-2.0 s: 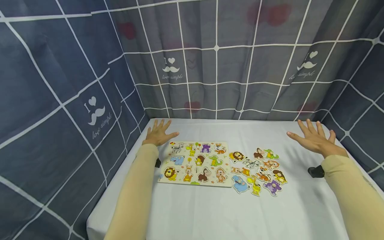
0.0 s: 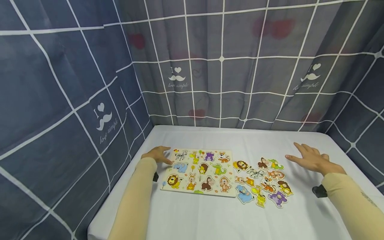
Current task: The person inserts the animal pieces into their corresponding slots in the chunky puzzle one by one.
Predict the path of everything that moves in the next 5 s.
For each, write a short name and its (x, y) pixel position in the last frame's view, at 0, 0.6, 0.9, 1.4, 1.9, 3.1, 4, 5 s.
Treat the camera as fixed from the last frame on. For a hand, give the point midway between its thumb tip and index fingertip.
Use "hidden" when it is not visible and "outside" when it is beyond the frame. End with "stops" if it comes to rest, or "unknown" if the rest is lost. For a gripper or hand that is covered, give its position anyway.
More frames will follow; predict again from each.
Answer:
right hand: (293, 149) (291, 152) (291, 155) (288, 156) (282, 155) (269, 158) (260, 167) (256, 174)

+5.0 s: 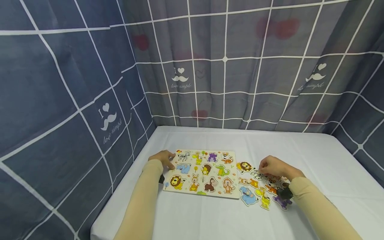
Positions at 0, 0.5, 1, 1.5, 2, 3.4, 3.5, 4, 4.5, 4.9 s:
zebra puzzle piece: (258, 174) (257, 174) (256, 174) (256, 174) (256, 174) (249, 169) (247, 168) (242, 167) (238, 166) (234, 164)
right hand: (260, 175) (258, 176) (257, 176) (257, 175) (257, 174) (249, 169) (248, 167) (242, 165) (237, 164) (235, 163)

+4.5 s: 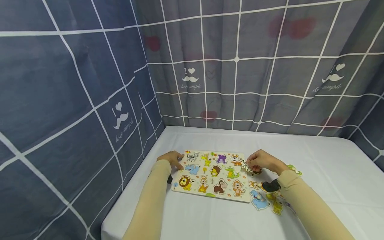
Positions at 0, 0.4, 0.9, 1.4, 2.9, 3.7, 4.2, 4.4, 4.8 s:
zebra puzzle piece: (248, 168) (244, 166) (240, 164) (236, 163) (228, 163) (219, 161) (214, 159) (213, 159) (208, 160)
right hand: (247, 167) (245, 166) (241, 165) (237, 164) (228, 164) (220, 162) (215, 160) (213, 159) (208, 161)

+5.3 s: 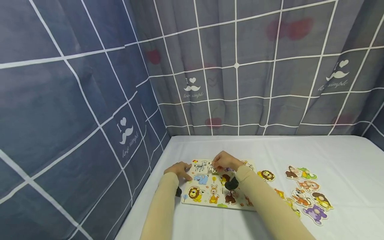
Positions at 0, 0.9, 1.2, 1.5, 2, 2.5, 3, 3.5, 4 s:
zebra puzzle piece: (212, 169) (205, 169) (202, 169) (202, 169) (201, 168) (199, 168) stops
right hand: (212, 168) (206, 169) (205, 169) (204, 169) (201, 168) (199, 168) stops

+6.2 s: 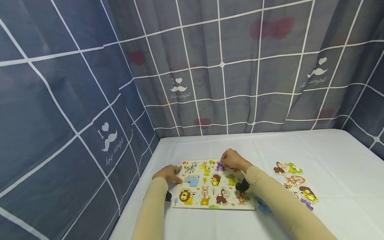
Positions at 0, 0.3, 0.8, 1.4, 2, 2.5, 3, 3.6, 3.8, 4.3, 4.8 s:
right hand: (221, 164) (229, 164) (242, 168) (251, 172) (254, 174) (253, 176) (254, 175) (256, 172) (255, 171) (251, 170) (246, 171)

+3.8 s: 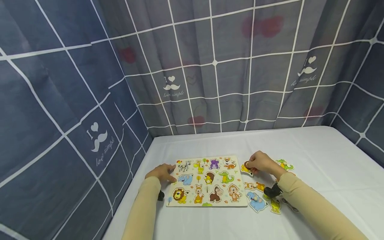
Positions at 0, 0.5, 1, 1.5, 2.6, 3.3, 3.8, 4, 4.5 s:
lion puzzle piece: (247, 168) (245, 167) (240, 169) (236, 170) (220, 173) (213, 175) (211, 176) (210, 178) (207, 181)
right hand: (248, 169) (244, 168) (239, 169) (235, 170) (218, 174) (212, 175) (210, 176) (208, 177) (206, 180)

